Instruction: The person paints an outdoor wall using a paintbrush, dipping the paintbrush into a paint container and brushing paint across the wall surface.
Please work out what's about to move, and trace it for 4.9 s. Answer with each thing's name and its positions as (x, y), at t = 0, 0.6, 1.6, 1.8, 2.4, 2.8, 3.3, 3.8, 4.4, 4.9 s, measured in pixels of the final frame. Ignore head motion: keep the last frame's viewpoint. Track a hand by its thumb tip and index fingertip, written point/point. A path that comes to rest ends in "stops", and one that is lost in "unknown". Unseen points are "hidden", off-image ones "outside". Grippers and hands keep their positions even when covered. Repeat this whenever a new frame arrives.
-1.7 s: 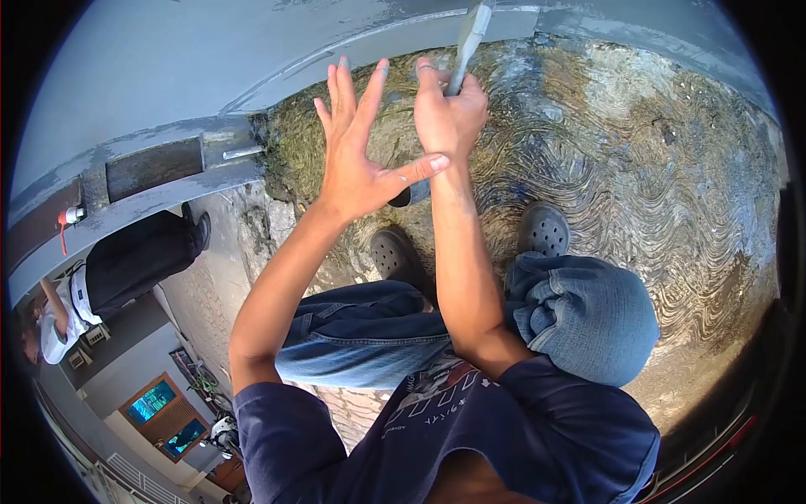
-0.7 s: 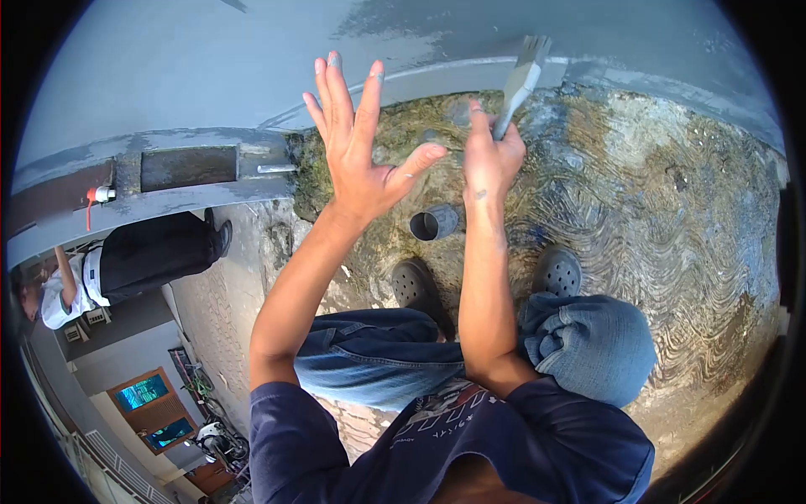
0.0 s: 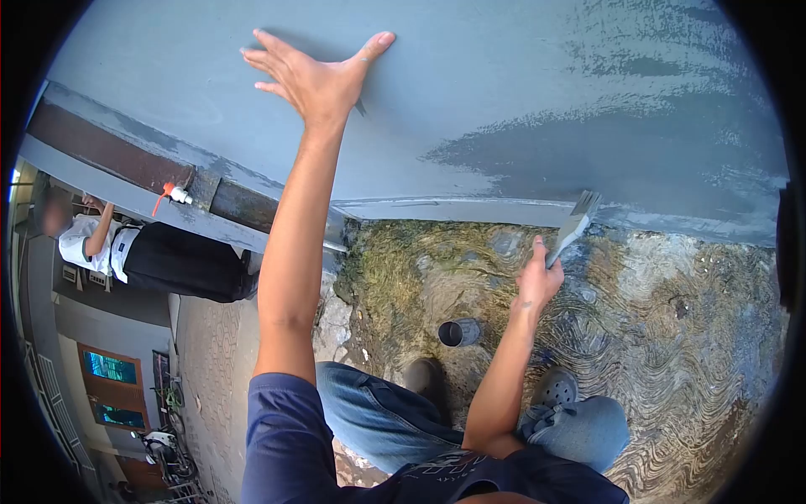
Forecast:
gray paintbrush: (568, 233) (530, 240) (511, 255) (493, 280) (511, 265) (548, 262) (552, 264) (557, 271) (542, 267) (529, 267)
left hand: (387, 41)/(262, 32) (359, 242)/(330, 251) (438, 312)/(422, 311) (427, 304)/(422, 309) (423, 301)/(415, 304) (445, 317)/(411, 314) (480, 338)/(430, 334) (477, 332)/(434, 330) (475, 330)/(437, 329) (467, 327)/(437, 326)
right hand: (538, 237)/(534, 252) (504, 244)/(503, 256) (488, 255)/(496, 264) (477, 275)/(479, 284) (495, 254)/(494, 261) (528, 253)/(519, 265) (531, 257)/(527, 269) (536, 261)/(533, 272) (520, 261)/(521, 268) (508, 261)/(510, 268)

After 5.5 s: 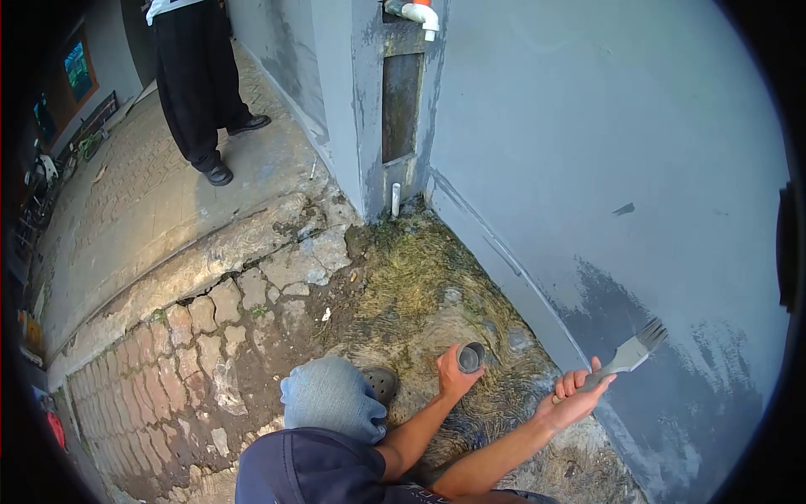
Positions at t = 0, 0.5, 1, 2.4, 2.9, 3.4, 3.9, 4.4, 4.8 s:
gray paintbrush: (621, 360) (657, 235) (574, 344) (551, 356) (527, 359) (512, 338) (513, 339) stops
small gray paint cup: (470, 358) (506, 341) (499, 338) (495, 352) (509, 363) (502, 349) (504, 348) (508, 348) (512, 348)
left hand: (482, 368)/(459, 344) (508, 358)/(500, 321) (508, 355)/(502, 320) (499, 366)/(496, 334) (509, 377)/(513, 342) (505, 365)/(502, 330) (507, 363)/(504, 327) unknown
right hand: (617, 377)/(597, 361) (662, 279)/(643, 285) (585, 362)/(598, 348) (570, 368)/(576, 350) (543, 370)/(546, 357) (512, 338)/(523, 338) (517, 337)/(527, 345) (519, 339)/(529, 340) (525, 339)/(536, 343)

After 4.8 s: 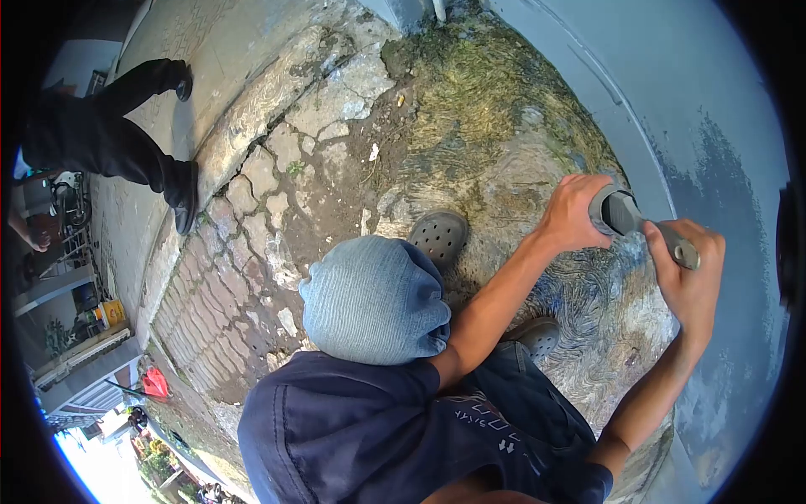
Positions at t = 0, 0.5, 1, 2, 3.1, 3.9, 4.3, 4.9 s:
gray paintbrush: (640, 224) (642, 224) (642, 227) (658, 232) (661, 235) (659, 234) (657, 236) (672, 249)
small gray paint cup: (613, 210) (604, 204) stops
left hand: (607, 237)/(610, 182) (603, 232)/(604, 179) (604, 227)/(604, 177) (601, 224)/(599, 173) (601, 222)/(601, 174) (599, 231)/(603, 179) stops
right hand: (651, 226)/(661, 235) (647, 238)/(657, 235) (644, 241)/(656, 237) (660, 245)/(669, 240) (670, 246)/(677, 242) (674, 242)/(680, 244) (672, 244)/(679, 246) (701, 267)/(694, 267)

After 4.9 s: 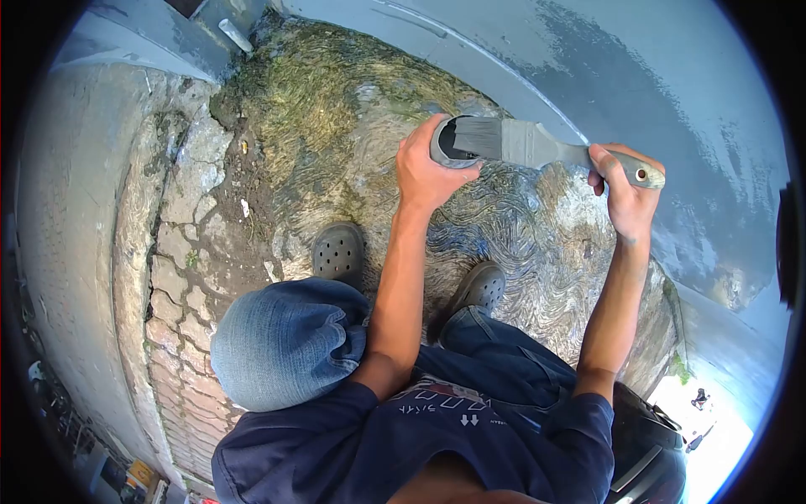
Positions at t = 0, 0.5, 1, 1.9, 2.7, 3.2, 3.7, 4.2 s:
gray paintbrush: (552, 149) (582, 161) (753, 259) (745, 229) (739, 242) (704, 125) (730, 234) (693, 140)
small gray paint cup: (455, 142) (454, 140) (449, 135) (466, 144) (496, 151) (491, 156) (497, 156) (482, 155)
left hand: (477, 166)/(448, 121) (478, 164)/(448, 117) (472, 156)/(449, 115) (486, 163)/(463, 122) (513, 173)/(502, 129) (504, 175)/(493, 129) (510, 176)/(499, 133) (497, 173)/(484, 131)
right hand: (594, 150)/(587, 153) (624, 166)/(616, 175) (745, 269)/(750, 270) (734, 231)/(743, 239) (722, 241)/(734, 248) (672, 144)/(705, 153) (716, 235)/(727, 243) (669, 162)/(695, 168)

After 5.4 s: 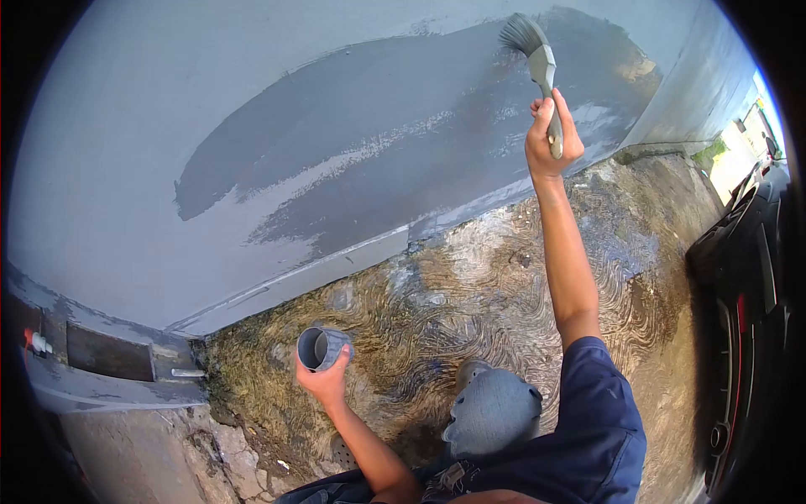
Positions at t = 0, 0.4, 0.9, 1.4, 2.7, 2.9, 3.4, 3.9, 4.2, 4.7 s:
gray paintbrush: (545, 78) (253, 177) (550, 60) (355, 109) (570, 62) (585, 58) (306, 187) (317, 221) (302, 310) (430, 247)
small gray paint cup: (322, 348) (320, 351) (317, 350) (314, 349) (343, 333) (345, 335) (336, 342) (329, 342) (306, 349) (307, 350)
left hand: (343, 348)/(313, 335) (339, 350)/(308, 339) (336, 349)/(304, 338) (334, 347)/(302, 337) (365, 333)/(335, 320) (366, 335)/(336, 320) (359, 341)/(327, 326) (349, 339)/(320, 328) (328, 349)/(299, 334) (328, 352)/(300, 336)
right hand: (547, 99)/(554, 89) (277, 218)/(268, 197) (554, 82)/(564, 71) (383, 157)/(383, 132) (577, 80)/(578, 66) (587, 73)/(591, 63) (332, 228)/(320, 209) (335, 263)/(338, 248) (349, 277)/(326, 298) (439, 268)/(438, 269)

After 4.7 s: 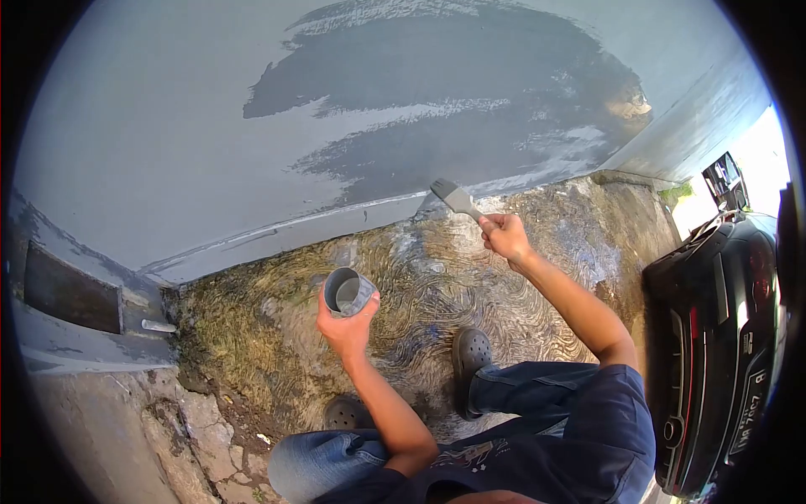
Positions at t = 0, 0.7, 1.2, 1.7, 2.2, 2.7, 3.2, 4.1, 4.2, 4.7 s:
gray paintbrush: (469, 208) (381, 161) (481, 151) (428, 150) (430, 149) (345, 153) (343, 112) (514, 66) (417, 54) (567, 70)
small gray paint cup: (349, 291) (361, 297) (366, 294) (359, 299) (350, 300) (333, 304) (344, 292) (330, 280) (331, 278) (265, 287)
left hand: (374, 294)/(341, 276) (384, 298)/(352, 280) (391, 296)/(361, 278) (381, 301)/(349, 285) (372, 300)/(338, 284) (356, 306)/(322, 292) (368, 296)/(334, 278) (360, 284)/(314, 263) (363, 282)/(317, 260) (308, 300)/(261, 258)
right hand: (476, 227)/(470, 229) (408, 203)/(414, 178) (477, 185)/(491, 169) (445, 186)/(450, 165) (426, 194)/(441, 170) (369, 194)/(376, 169) (345, 167)/(360, 135) (512, 109)/(525, 92) (427, 122)/(440, 93) (567, 105)/(572, 95)

